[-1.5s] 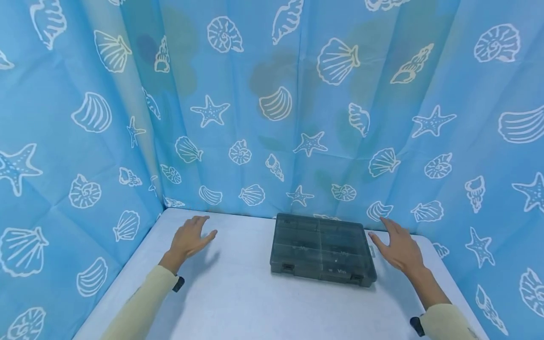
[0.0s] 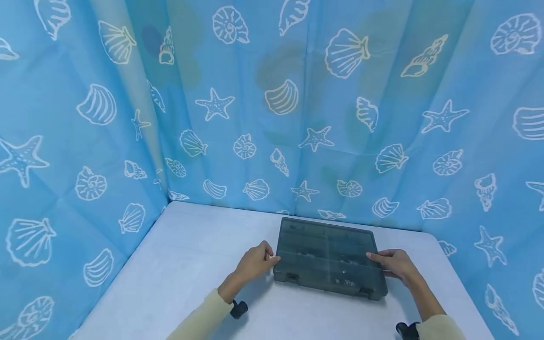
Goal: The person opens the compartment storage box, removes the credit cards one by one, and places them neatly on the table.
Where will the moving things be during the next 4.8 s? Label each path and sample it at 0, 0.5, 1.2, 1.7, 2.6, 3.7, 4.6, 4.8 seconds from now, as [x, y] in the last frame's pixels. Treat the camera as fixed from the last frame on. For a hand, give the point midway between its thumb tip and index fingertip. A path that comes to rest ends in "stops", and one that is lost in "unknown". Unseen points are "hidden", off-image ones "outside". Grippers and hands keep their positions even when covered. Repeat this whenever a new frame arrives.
left hand: [282, 256] [304, 276] [303, 275] [303, 277] [314, 288] [374, 290] [348, 255] [301, 238]

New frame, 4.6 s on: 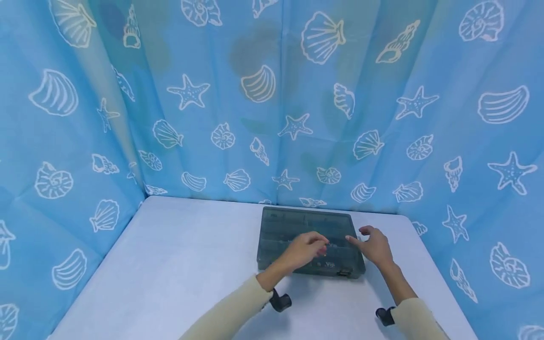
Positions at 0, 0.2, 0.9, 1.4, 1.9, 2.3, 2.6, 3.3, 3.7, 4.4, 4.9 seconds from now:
gray translucent compartment box: [309, 241] [311, 241] [311, 242] [311, 231] [310, 225] [310, 223] stops
left hand: [328, 241] [283, 227] [260, 221] [265, 185] [268, 175] [266, 179] [270, 194] [287, 212] [286, 216] [284, 217] [292, 227]
right hand: [354, 232] [355, 239] [365, 232] [370, 190] [365, 178] [363, 184] [365, 205] [354, 234] stops

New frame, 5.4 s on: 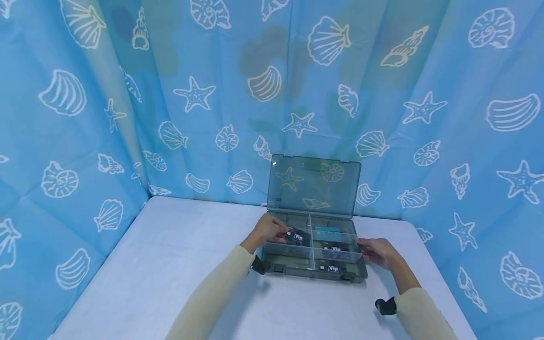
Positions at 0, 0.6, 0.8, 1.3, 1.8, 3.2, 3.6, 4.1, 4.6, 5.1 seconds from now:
black VIP card: [297, 237] [257, 217] [246, 220] [242, 225] stops
left hand: [291, 226] [251, 210] [241, 213] [236, 217] [239, 219] stops

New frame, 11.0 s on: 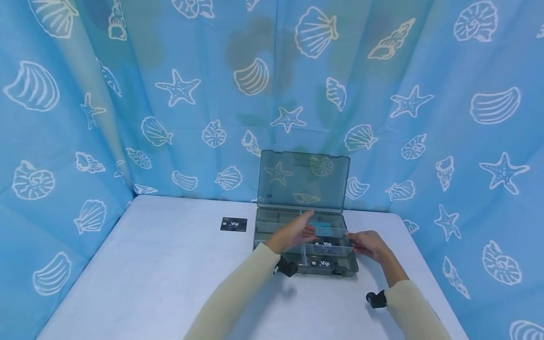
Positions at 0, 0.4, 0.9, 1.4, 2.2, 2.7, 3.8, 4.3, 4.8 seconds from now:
black VIP card: [326, 243] [330, 244] [332, 244] [335, 242] [332, 234] [282, 218] [233, 239] stops
left hand: [316, 217] [313, 215] [311, 216] [323, 223] [327, 227] [274, 211] [226, 233] unknown

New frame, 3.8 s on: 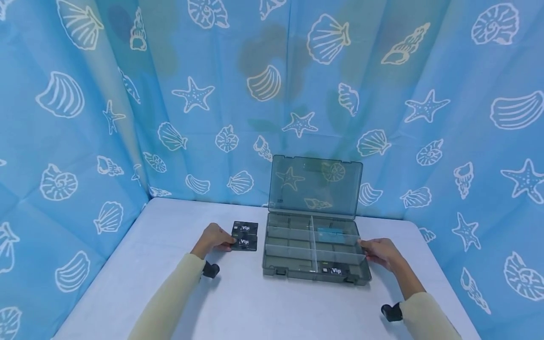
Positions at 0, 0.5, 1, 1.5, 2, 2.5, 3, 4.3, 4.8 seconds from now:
black VIP card: [335, 269] [335, 269] [335, 269] [335, 269] [335, 269] [335, 269] [335, 269] [345, 271] [347, 270]

